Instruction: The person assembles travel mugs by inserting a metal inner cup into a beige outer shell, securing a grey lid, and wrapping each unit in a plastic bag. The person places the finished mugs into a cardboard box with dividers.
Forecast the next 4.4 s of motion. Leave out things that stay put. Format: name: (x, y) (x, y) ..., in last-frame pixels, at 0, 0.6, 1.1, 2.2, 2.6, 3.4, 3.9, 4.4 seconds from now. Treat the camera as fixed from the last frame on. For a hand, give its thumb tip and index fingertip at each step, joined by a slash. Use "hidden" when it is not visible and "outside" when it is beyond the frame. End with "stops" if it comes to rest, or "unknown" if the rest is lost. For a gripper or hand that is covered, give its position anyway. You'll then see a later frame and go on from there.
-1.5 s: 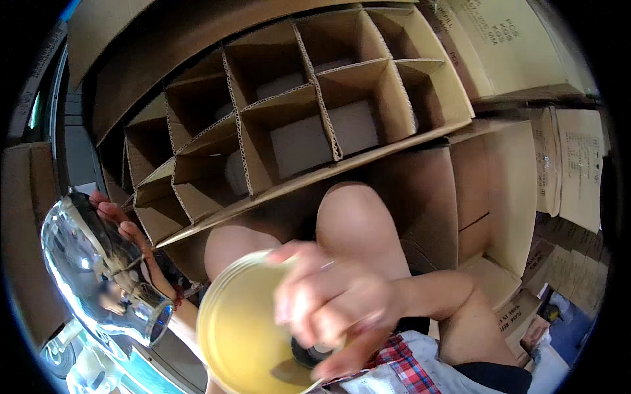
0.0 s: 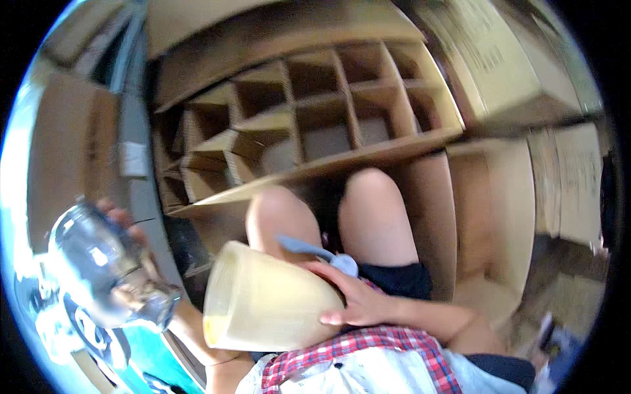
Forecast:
shiny metal inner cup: (107, 268) (171, 281) (142, 288) (113, 286) (115, 289) (105, 281) (112, 277) (163, 202)
beige outer shell: (274, 300) (355, 262) stops
round grey lid: (99, 335) (151, 322) (144, 334) (133, 339) (133, 340) (125, 333) (124, 331) (116, 256)
white sealing ring: hidden hidden hidden hidden hidden (105, 323) (131, 327) (210, 289)
left hand: (87, 271)/(94, 212) (155, 297)/(156, 258) (136, 303)/(132, 271) (121, 317)/(106, 280) (121, 315)/(112, 285) (108, 309)/(94, 274) (108, 305)/(95, 267) (122, 222)/(132, 181)
right hand: (319, 322)/(306, 264) (408, 296)/(404, 278) (40, 183)/(35, 186) (28, 181)/(30, 166) (47, 198)/(55, 172) (124, 341)/(118, 326) (158, 326)/(127, 340) (235, 289)/(196, 295)

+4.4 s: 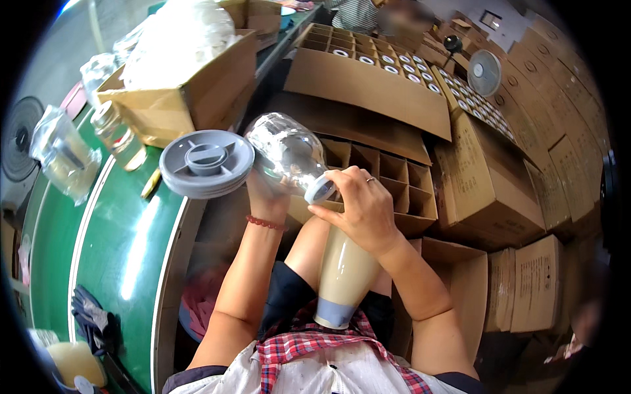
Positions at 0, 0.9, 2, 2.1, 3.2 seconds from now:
shiny metal inner cup: (287, 154) (367, 186) (365, 217) (364, 219) (367, 229)
round grey lid: (207, 163) (325, 143) (312, 163) (311, 163) (323, 156)
white sealing ring: (319, 188) (364, 223) hidden hidden hidden
left hand: (243, 146)/(269, 133) (348, 159)/(361, 169) (296, 169)/(295, 163) (296, 168)/(294, 162) (324, 167)/(311, 145)
right hand: (317, 206)/(331, 174) (387, 158)/(374, 167) (378, 225)/(368, 210) (378, 229)/(367, 211) (365, 192)/(360, 193)

